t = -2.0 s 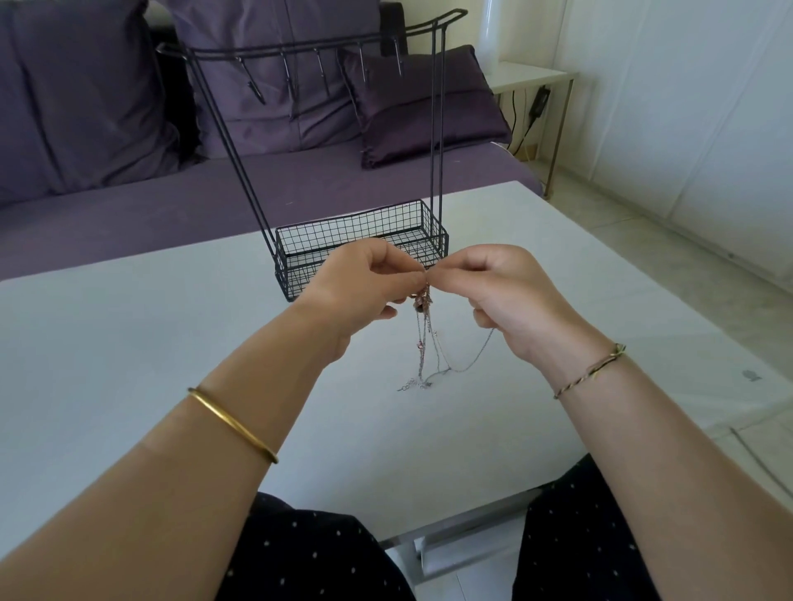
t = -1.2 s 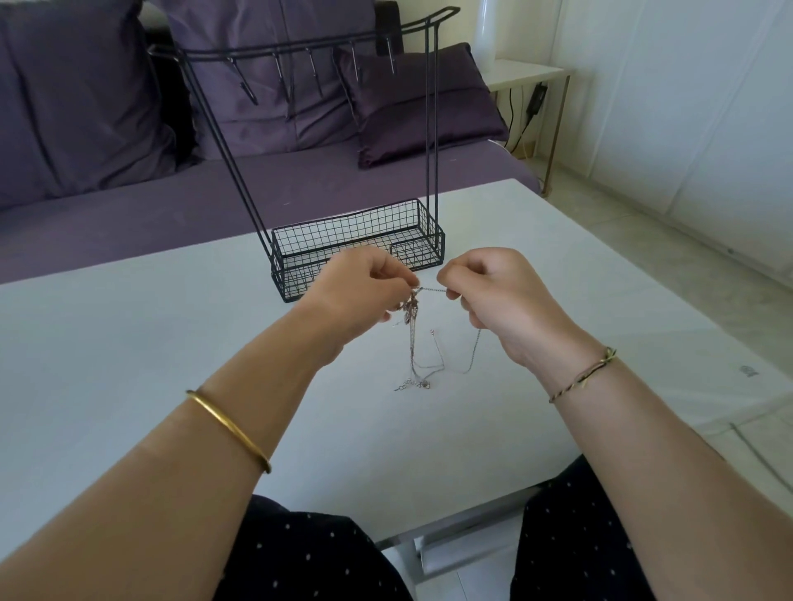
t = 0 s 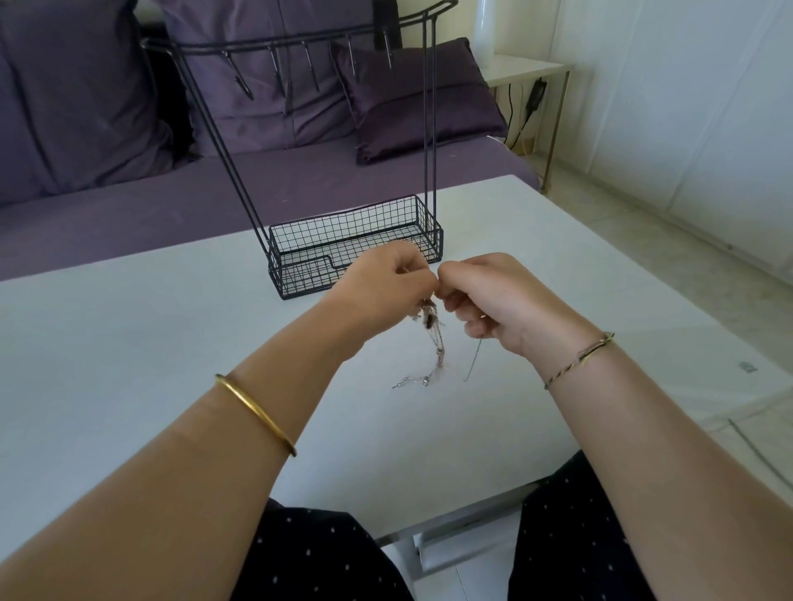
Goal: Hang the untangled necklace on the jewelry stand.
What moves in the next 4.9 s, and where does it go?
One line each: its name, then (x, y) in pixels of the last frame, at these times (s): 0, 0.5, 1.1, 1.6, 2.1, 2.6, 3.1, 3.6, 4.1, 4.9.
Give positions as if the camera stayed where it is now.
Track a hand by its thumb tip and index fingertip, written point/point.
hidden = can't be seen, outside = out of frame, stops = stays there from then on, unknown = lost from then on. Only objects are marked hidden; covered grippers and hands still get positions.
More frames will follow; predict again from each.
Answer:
tangled bunch of thin necklaces: (430, 317) (394, 314) (385, 305) (400, 309) (412, 308) (409, 314) (405, 337) (398, 345) (403, 331) (401, 319)
left hand: (426, 282)/(430, 287) (383, 274)/(380, 283) (378, 278)/(382, 278) (407, 283)/(410, 285) (406, 281)/(418, 288) (425, 292)/(422, 298) (415, 316)/(418, 318) (398, 323)/(406, 330) (393, 309)/(404, 316) (401, 293)/(406, 297)
right hand: (442, 288)/(441, 295) (441, 309)/(439, 305) (487, 221)/(461, 258) (457, 301)/(454, 308) (418, 284)/(418, 283) (430, 285)/(431, 288) (438, 261)/(436, 259) (472, 230)/(456, 244) (462, 235)/(481, 280) (462, 220)/(458, 272)

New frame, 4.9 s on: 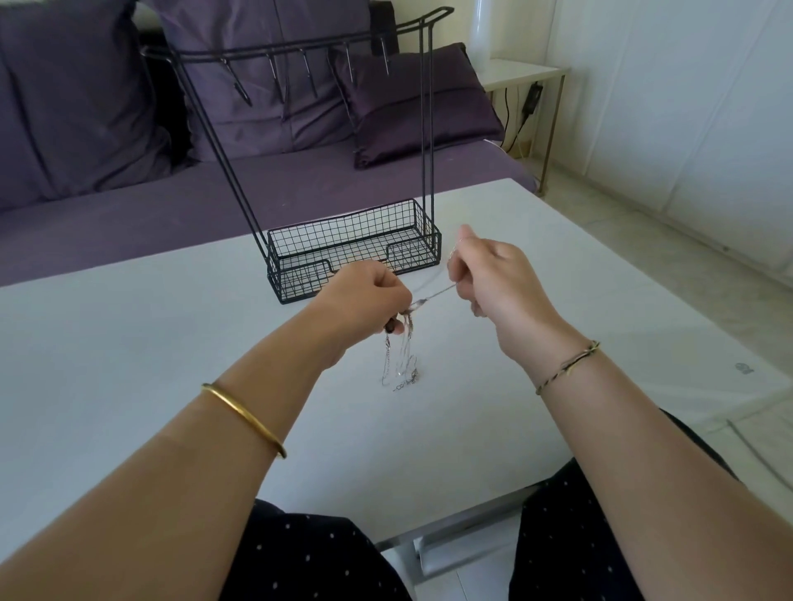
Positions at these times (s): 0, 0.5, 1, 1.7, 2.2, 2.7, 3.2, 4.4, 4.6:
tangled bunch of thin necklaces: (400, 323) (407, 320) (407, 322) (410, 312) (418, 316) (417, 327) (420, 312) stops
left hand: (400, 297)/(405, 301) (409, 307)/(420, 297) (400, 321)/(413, 302) (401, 302)/(409, 294) (409, 299)/(415, 304) (404, 299)/(411, 299) (411, 301)/(413, 299) (409, 286)/(415, 287) (403, 282)/(409, 287)
right hand: (459, 224)/(456, 276) (465, 253)/(452, 289) (475, 255)/(451, 248) (487, 256)/(469, 249) (457, 285)/(447, 268) (397, 303)/(415, 297) (422, 294)/(421, 297) (428, 283)/(422, 286) (431, 285)/(425, 286)

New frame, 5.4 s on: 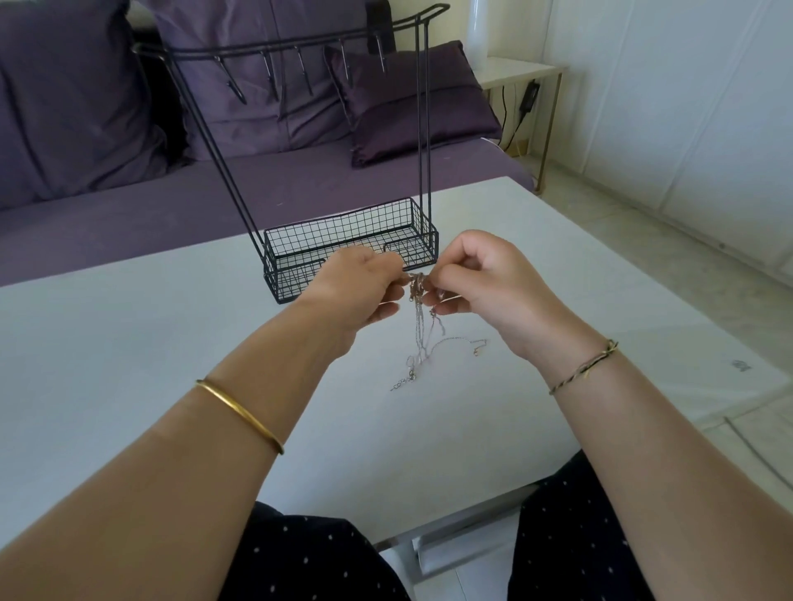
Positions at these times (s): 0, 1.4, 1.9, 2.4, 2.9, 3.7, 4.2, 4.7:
tangled bunch of thin necklaces: (419, 295) (416, 297) (427, 294) (417, 300) (422, 292) (398, 284) (383, 283) (389, 298)
left hand: (393, 272)/(399, 277) (401, 276)/(409, 280) (404, 288)/(412, 296) (395, 281)/(407, 278) (390, 276)/(404, 289) (368, 269)/(392, 263) (339, 259)/(359, 246) (367, 285)/(371, 279)
right hand: (436, 278)/(436, 276) (435, 281)/(433, 289) (443, 268)/(438, 271) (428, 295)/(428, 300) (435, 270)/(432, 276) (437, 283)/(428, 270) (439, 302)/(433, 294) (449, 253)/(448, 262)

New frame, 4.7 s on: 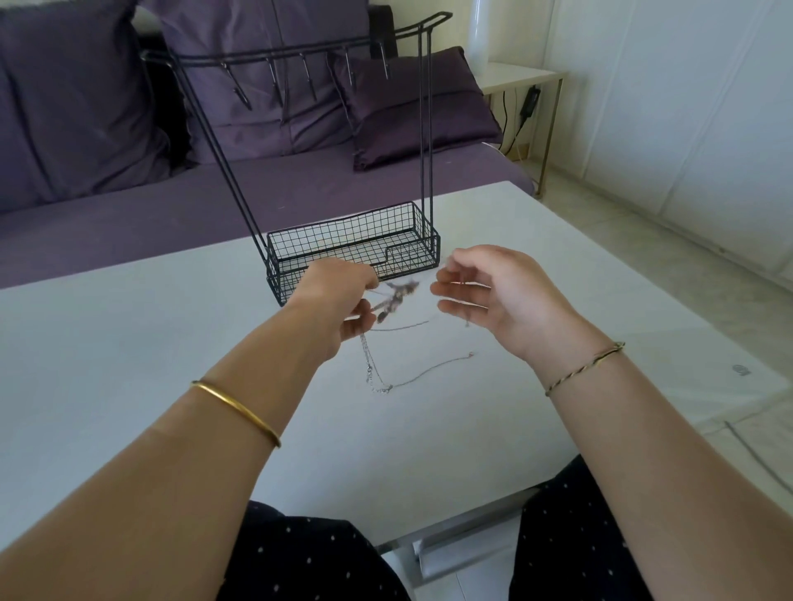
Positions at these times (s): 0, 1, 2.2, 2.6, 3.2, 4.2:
tangled bunch of thin necklaces: (392, 301) (385, 277) (408, 300) (411, 305) (422, 290) (407, 304)
left hand: (370, 289)/(374, 283) (344, 271)/(362, 262) (403, 238)/(427, 287) (408, 256)/(429, 293) (408, 296)/(413, 293) (409, 288)/(415, 290)
right hand: (451, 257)/(450, 266) (449, 274)/(449, 295) (417, 295)/(410, 291) (411, 292)/(412, 293) (438, 256)/(439, 281) (444, 269)/(443, 280)

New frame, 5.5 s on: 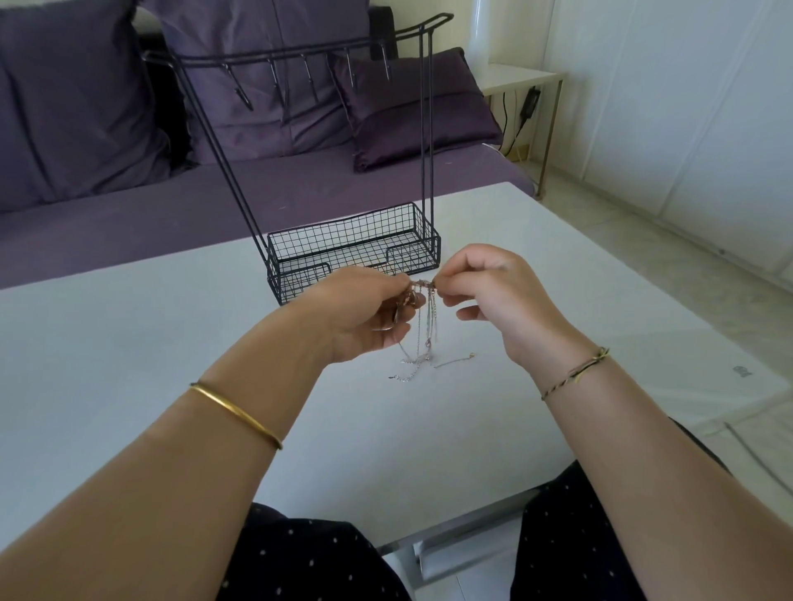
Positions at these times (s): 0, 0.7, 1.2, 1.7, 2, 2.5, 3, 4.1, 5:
tangled bunch of thin necklaces: (419, 297) (437, 302) (428, 303) (430, 302) (430, 303) (425, 302) (433, 299) (434, 307) (433, 311)
left hand: (409, 281)/(412, 290) (405, 308)/(406, 304) (402, 293)/(408, 296) (417, 307)/(425, 303) (432, 304)/(437, 312) (398, 291)/(412, 286) (376, 297)/(406, 278) (424, 333)/(444, 325) (411, 292)/(406, 293)
right hand: (438, 283)/(438, 280) (463, 277)/(472, 277) (425, 286)/(419, 289) (429, 271)/(419, 275) (428, 270)/(416, 279) (426, 278)/(428, 289) (434, 273)/(427, 288) (430, 265)/(420, 268) (426, 286)/(426, 291)

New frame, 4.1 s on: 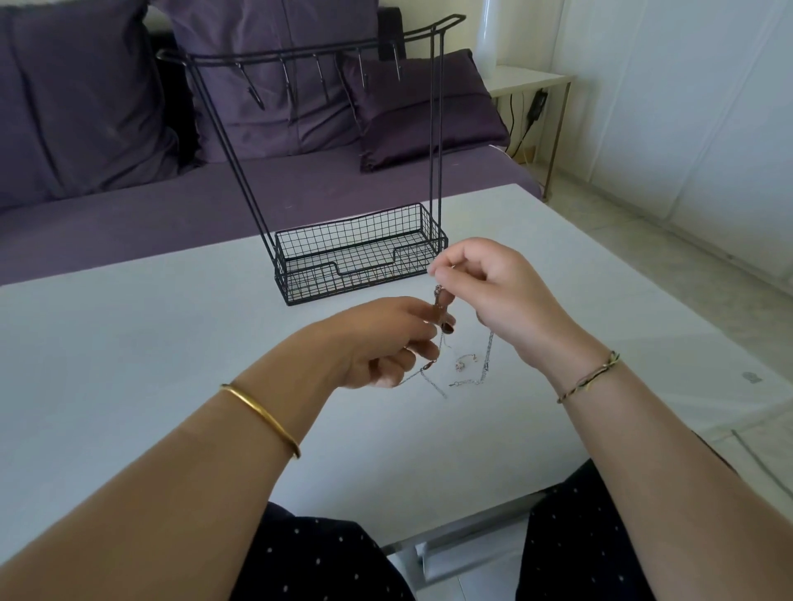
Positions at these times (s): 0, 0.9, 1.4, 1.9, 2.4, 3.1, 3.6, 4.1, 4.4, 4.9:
tangled bunch of thin necklaces: (442, 307) (442, 312) (466, 299) (453, 303) (433, 296) (431, 304) (433, 306) (424, 300) (416, 296) (396, 285)
left hand: (432, 334)/(452, 326) (419, 292)/(415, 293) (405, 306)/(422, 297) (450, 296)/(449, 290) (425, 276)/(427, 284) (400, 282)/(408, 301) (436, 295)/(439, 287) (421, 277)/(417, 285) (402, 271)/(405, 277) (361, 275)/(393, 268)
right hand: (440, 265)/(430, 268) (435, 287)/(435, 292) (462, 265)/(459, 275) (444, 261)/(440, 270) (443, 266)/(440, 280) (437, 285)/(437, 290) (441, 275)/(435, 286) (432, 294)/(432, 298) (446, 298)/(445, 304) (457, 298)/(454, 304)

